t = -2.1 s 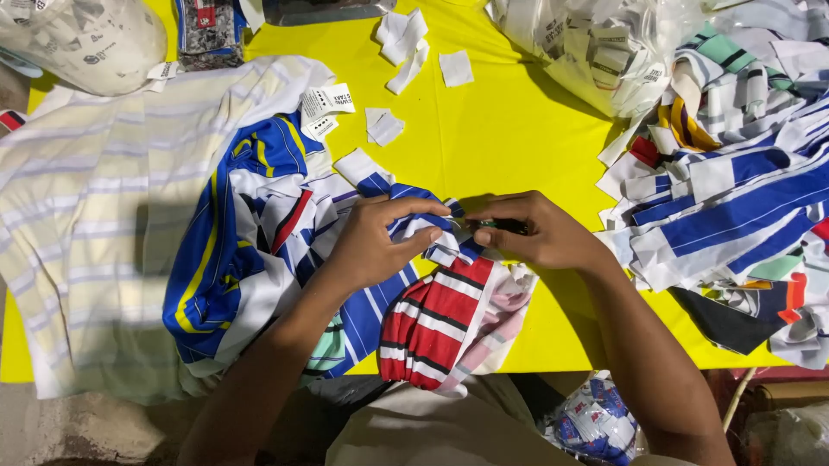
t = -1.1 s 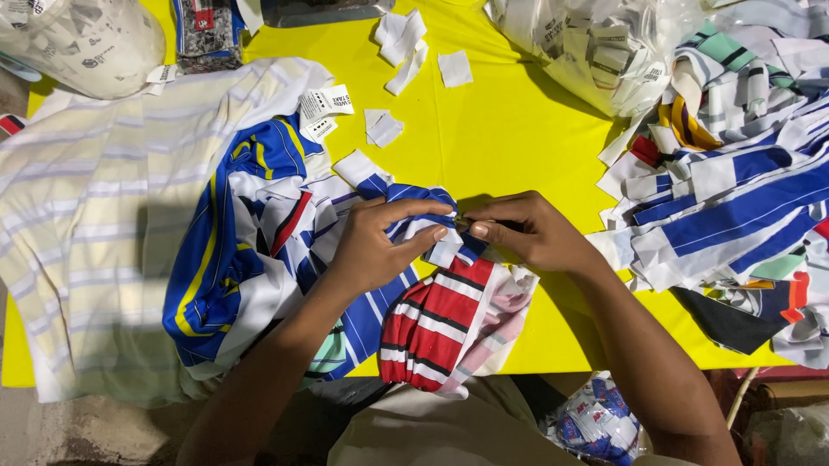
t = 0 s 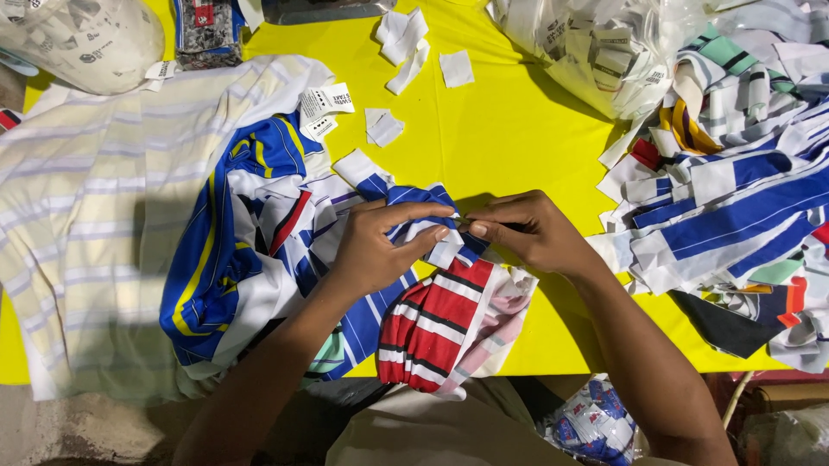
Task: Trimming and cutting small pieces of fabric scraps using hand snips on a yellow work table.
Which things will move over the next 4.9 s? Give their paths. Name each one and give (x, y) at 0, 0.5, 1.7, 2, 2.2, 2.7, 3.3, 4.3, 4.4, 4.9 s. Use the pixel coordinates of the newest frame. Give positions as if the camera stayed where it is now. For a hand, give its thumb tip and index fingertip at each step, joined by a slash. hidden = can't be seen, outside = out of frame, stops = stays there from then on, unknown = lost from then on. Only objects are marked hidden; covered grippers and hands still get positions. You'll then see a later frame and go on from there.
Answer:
right hand: (472, 229)/(450, 221) (473, 230)/(451, 222) (473, 228)/(449, 223) (472, 230)/(448, 223) (471, 230)/(448, 223) (473, 228)/(446, 222) (471, 230)/(447, 226) (470, 229)/(448, 232) (467, 227)/(445, 231) (463, 226)/(447, 238)

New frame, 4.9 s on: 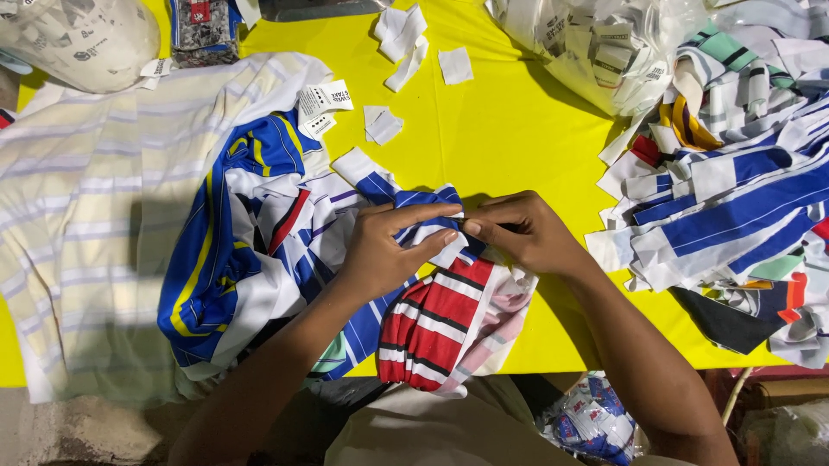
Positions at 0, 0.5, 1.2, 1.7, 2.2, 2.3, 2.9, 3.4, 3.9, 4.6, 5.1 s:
red and black thread snips: (490, 223) (491, 223) (492, 225) (492, 226) (494, 228) (494, 228) (490, 228) (488, 210) (484, 238) (500, 231) (500, 236)
blue and white striped fabric piece: (426, 217) (428, 219) (429, 221) (430, 220) (431, 223) (431, 223) (425, 219) (437, 236) (438, 240) (443, 234) (440, 233)
left hand: (449, 237)/(458, 207) (450, 237)/(458, 208) (452, 238)/(461, 210) (452, 238)/(461, 208) (453, 240)/(464, 211) (453, 240)/(463, 209) (439, 227)/(453, 196) (453, 251)/(463, 203) (438, 237)/(449, 211) (437, 232)/(427, 238) (420, 205)/(440, 194)
right hand: (465, 225)/(449, 237) (467, 224)/(452, 239) (468, 228)/(444, 232) (469, 228)/(445, 232) (467, 231)/(451, 243) (466, 230)/(450, 243) (472, 229)/(449, 242) (465, 232)/(439, 210) (446, 272)/(468, 273) (464, 257)/(489, 264) (459, 250)/(483, 267)

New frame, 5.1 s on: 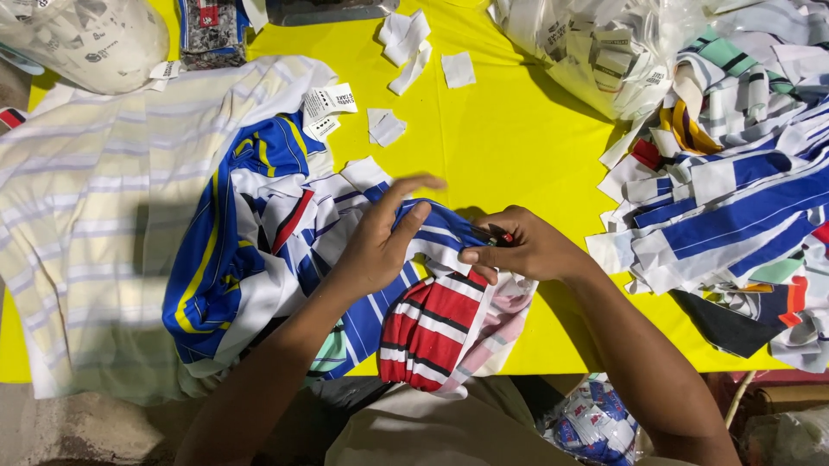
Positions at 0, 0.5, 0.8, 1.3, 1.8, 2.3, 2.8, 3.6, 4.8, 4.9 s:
red and black thread snips: (500, 236) (505, 232) (505, 225) (507, 205) (489, 217) (476, 229) (482, 222) stops
blue and white striped fabric piece: (440, 232) (441, 230) (443, 230) (446, 225) (427, 218) (416, 212) (416, 211) (419, 213) stops
left hand: (421, 204)/(441, 194) (453, 249)/(443, 241) (446, 242)/(457, 245) (439, 239)/(456, 244) (439, 233)/(456, 232) (435, 228)/(447, 215) (435, 223)/(445, 209) (439, 224)/(449, 208) (441, 231)/(452, 214) (443, 231)/(451, 214)
right hand: (459, 249)/(483, 266) (468, 252)/(494, 269) (475, 244)/(487, 260) (478, 213)/(480, 230) (484, 210)/(461, 211) (474, 234)/(451, 236) (480, 225)/(452, 227) (471, 225)/(447, 227) (469, 228)/(450, 240) (466, 228)/(450, 240)

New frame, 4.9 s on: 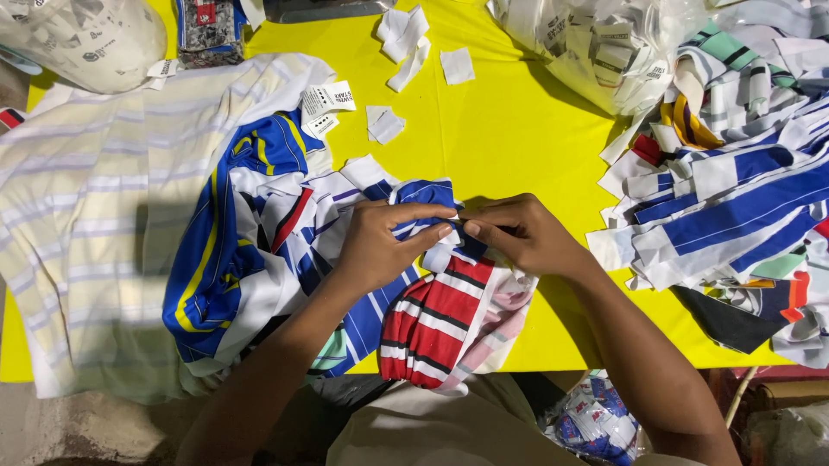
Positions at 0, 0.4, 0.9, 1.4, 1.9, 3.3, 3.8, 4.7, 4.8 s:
red and black thread snips: (484, 225) (486, 226) (488, 226) (489, 225) (491, 224) (508, 204) (490, 210) (500, 204) (498, 205)
blue and white striped fabric piece: (422, 212) (423, 212) (425, 211) (429, 210) (429, 207) (419, 208) (442, 221) stops
left hand: (443, 228)/(451, 212) (442, 227)/(452, 210) (445, 230)/(456, 210) (446, 230)/(456, 209) (446, 232)/(456, 211) (422, 216)/(422, 167) (438, 227)/(445, 195) (420, 212)/(456, 218) (425, 224)/(453, 221)
right hand: (466, 225)/(450, 238) (468, 224)/(450, 237) (468, 225)/(455, 241) (469, 226)/(445, 232) (468, 225)/(441, 227) (498, 207)/(466, 195) (463, 241)/(459, 233) (469, 219)/(475, 227) (471, 221)/(470, 227)

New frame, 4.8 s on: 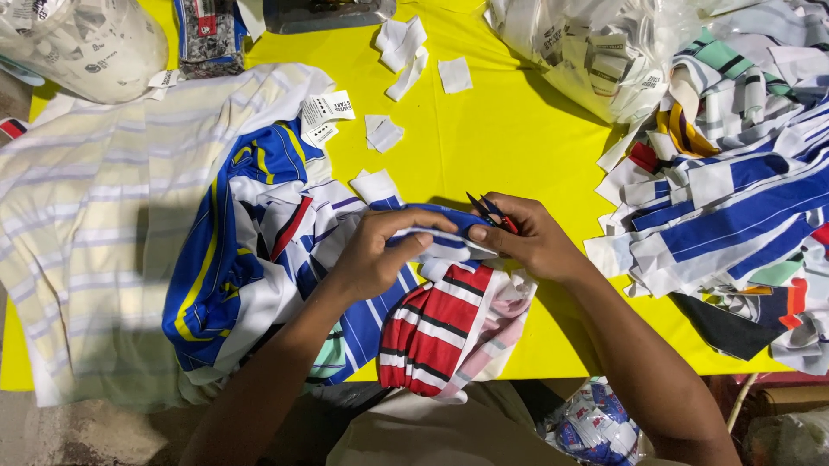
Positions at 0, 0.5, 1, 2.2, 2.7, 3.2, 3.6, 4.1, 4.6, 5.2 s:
red and black thread snips: (496, 215) (498, 201) (491, 213) (487, 234) stops
blue and white striped fabric piece: (442, 230) (444, 224) (419, 219) (418, 218) (420, 219) stops
left hand: (424, 234)/(452, 230) (433, 240)/(459, 242) (442, 245)/(450, 232) stops
right hand: (469, 230)/(469, 236) (475, 212)/(468, 206) (500, 209)/(462, 211) (475, 240)/(453, 235) (470, 238)/(450, 236) stops

